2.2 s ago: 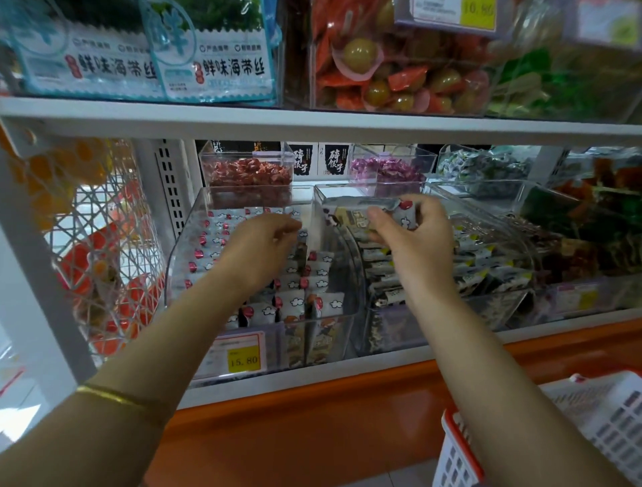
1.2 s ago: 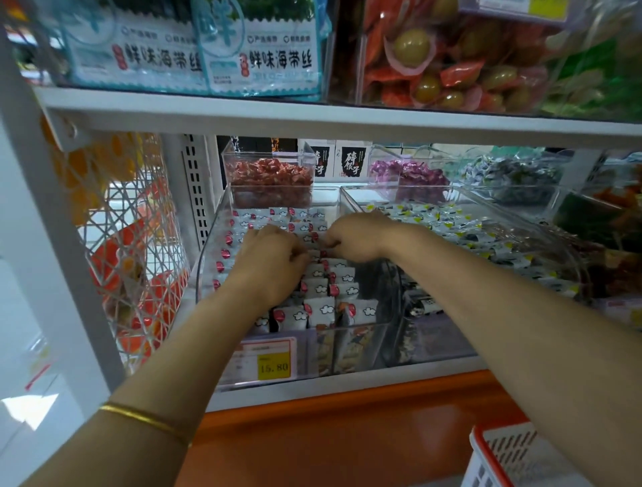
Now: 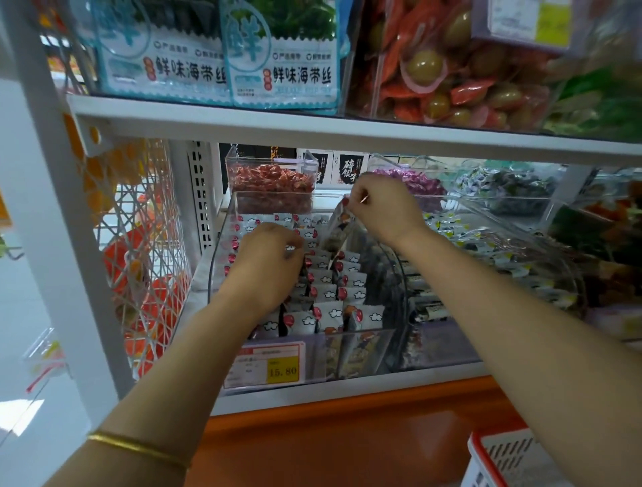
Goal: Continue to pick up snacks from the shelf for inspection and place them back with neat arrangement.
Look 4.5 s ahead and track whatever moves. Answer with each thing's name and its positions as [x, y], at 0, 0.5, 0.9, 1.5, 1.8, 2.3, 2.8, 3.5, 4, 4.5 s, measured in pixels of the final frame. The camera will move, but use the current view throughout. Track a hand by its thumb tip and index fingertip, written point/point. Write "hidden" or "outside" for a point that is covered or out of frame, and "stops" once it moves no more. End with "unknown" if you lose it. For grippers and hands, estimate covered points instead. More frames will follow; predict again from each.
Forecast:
small white and yellow cartoon snack packet: [336, 223] [364, 245] [359, 243] [353, 258] [364, 274] [355, 291] [358, 279] [393, 228] [337, 238] [332, 252]
left hand: [296, 241]/[302, 233] [311, 241]/[324, 249] [306, 242]/[307, 246] [318, 253]/[323, 242] [336, 271]/[338, 248] [330, 272]/[326, 291] [337, 275]/[344, 254] [333, 231]/[320, 216] [335, 269]/[328, 251] [335, 266]/[326, 253]
right hand: [355, 200]/[354, 204] [406, 235]/[401, 240] [407, 237]/[401, 242] [382, 263]/[382, 240] [387, 249]/[381, 254] [377, 257]/[373, 267] [384, 257]/[374, 274] [402, 230]/[413, 205] [336, 236]/[338, 221] [339, 244]/[331, 245]

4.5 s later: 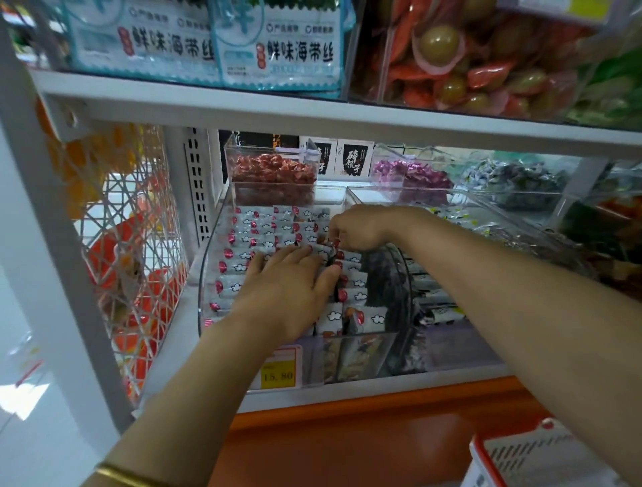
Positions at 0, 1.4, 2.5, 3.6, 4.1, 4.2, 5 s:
small white and yellow cartoon snack packet: hidden [359, 215] [364, 243] [384, 276] [368, 298] [365, 298] [371, 285]
left hand: [336, 264]/[327, 249] [311, 234]/[296, 206] [304, 240]/[309, 259] [345, 267]/[357, 239] [352, 271]/[321, 295] [346, 270]/[322, 293] [333, 260]/[348, 250]
right hand: [341, 239]/[332, 240] [400, 194]/[404, 202] [425, 254]/[418, 253] [415, 255]/[409, 263] [400, 266]/[392, 276] [399, 267]/[390, 280] [408, 271]/[397, 285]

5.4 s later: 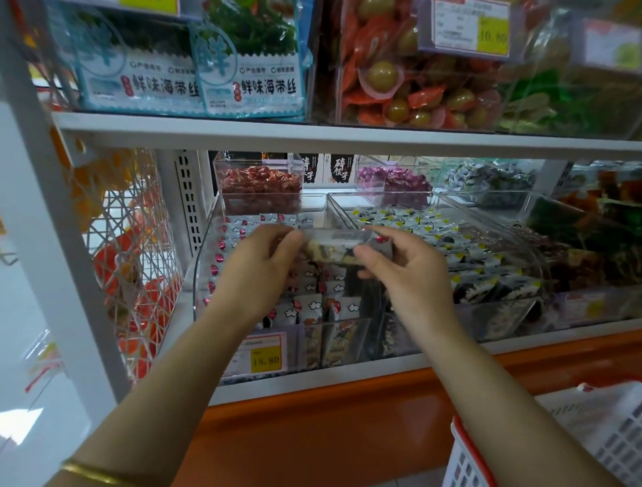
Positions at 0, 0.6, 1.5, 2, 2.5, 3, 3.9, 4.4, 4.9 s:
small white and yellow cartoon snack packet: [343, 247] [314, 229] hidden hidden hidden hidden hidden hidden hidden
small white and yellow cartoon snack packet: hidden hidden hidden [306, 233] [316, 212] [331, 237] [339, 250] [348, 268] [334, 280]
left hand: [299, 229]/[305, 233] [308, 262]/[300, 242] [299, 260]/[290, 246] [300, 260]/[289, 241] [287, 244]/[277, 216] [283, 235]/[296, 251] [299, 250]/[302, 249] [312, 274]/[327, 240] [309, 251]/[300, 280]
right hand: [357, 247]/[360, 224] [310, 230]/[309, 214] [319, 213]/[304, 218] [315, 220]/[315, 225] [338, 189]/[337, 191] [370, 227]/[370, 236] [373, 242]/[360, 229] [369, 244]/[374, 261] [353, 251]/[352, 261]

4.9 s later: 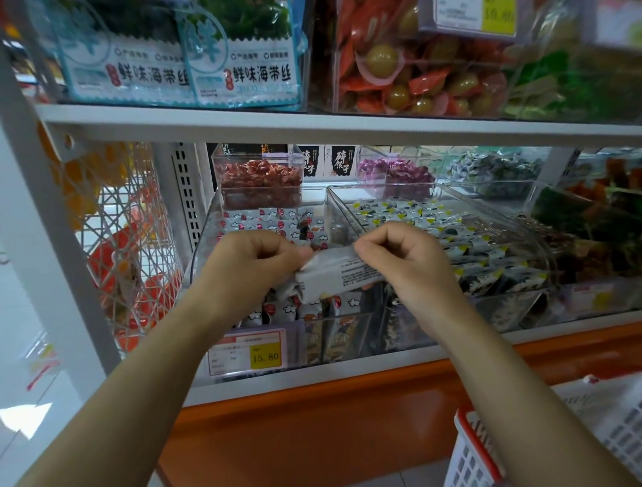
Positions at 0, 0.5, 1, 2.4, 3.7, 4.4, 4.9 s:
small white and yellow cartoon snack packet: [333, 274] [333, 265] [314, 240] [324, 199] [307, 230] hidden hidden
small white and yellow cartoon snack packet: hidden hidden hidden hidden hidden [309, 224] [307, 200]
left hand: [307, 245]/[298, 275] [309, 255]/[317, 241] [278, 227]/[288, 226] [334, 236]/[326, 236] [304, 240]/[296, 232] [304, 242]/[294, 244] [284, 228]/[282, 237]
right hand: [353, 245]/[352, 254] [353, 246]/[351, 256] [325, 258]/[328, 227] [326, 198]/[333, 188] [322, 213]/[312, 221] [310, 214]/[309, 212] [332, 175]/[329, 184]

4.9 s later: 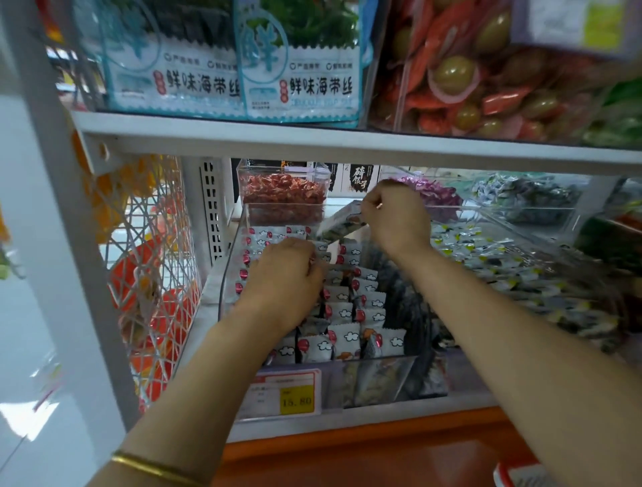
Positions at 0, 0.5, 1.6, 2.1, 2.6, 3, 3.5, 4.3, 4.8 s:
small white and yellow cartoon snack packet: [341, 221] [376, 287] [390, 285] [402, 299] [381, 326] [386, 321] [379, 306] [404, 215] [376, 206]
left hand: [319, 252]/[314, 261] [331, 280]/[341, 294] [332, 274]/[333, 287] [357, 291]/[360, 253] [361, 291]/[345, 320] [369, 321]/[363, 300] [346, 289]/[354, 290] [359, 240]/[352, 242] [357, 249]/[356, 239]
right hand: [369, 196]/[366, 205] [432, 267]/[429, 283] [440, 266]/[434, 273] [424, 277]/[423, 289] [406, 289]/[408, 310] [412, 285]/[403, 306] [426, 292]/[395, 287] [417, 209]/[417, 208] [387, 199]/[388, 197]

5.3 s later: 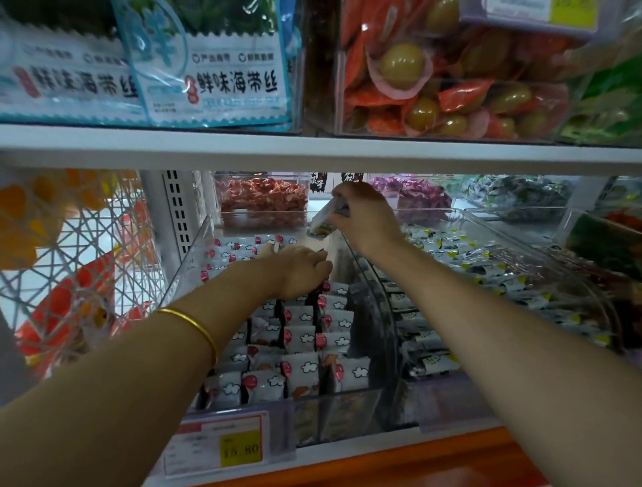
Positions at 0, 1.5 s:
small white and yellow cartoon snack packet: [327, 217] [319, 252]
left hand: [329, 260]/[327, 255] [311, 260]/[295, 276]
right hand: [334, 210]/[335, 193] [322, 241]/[318, 243]

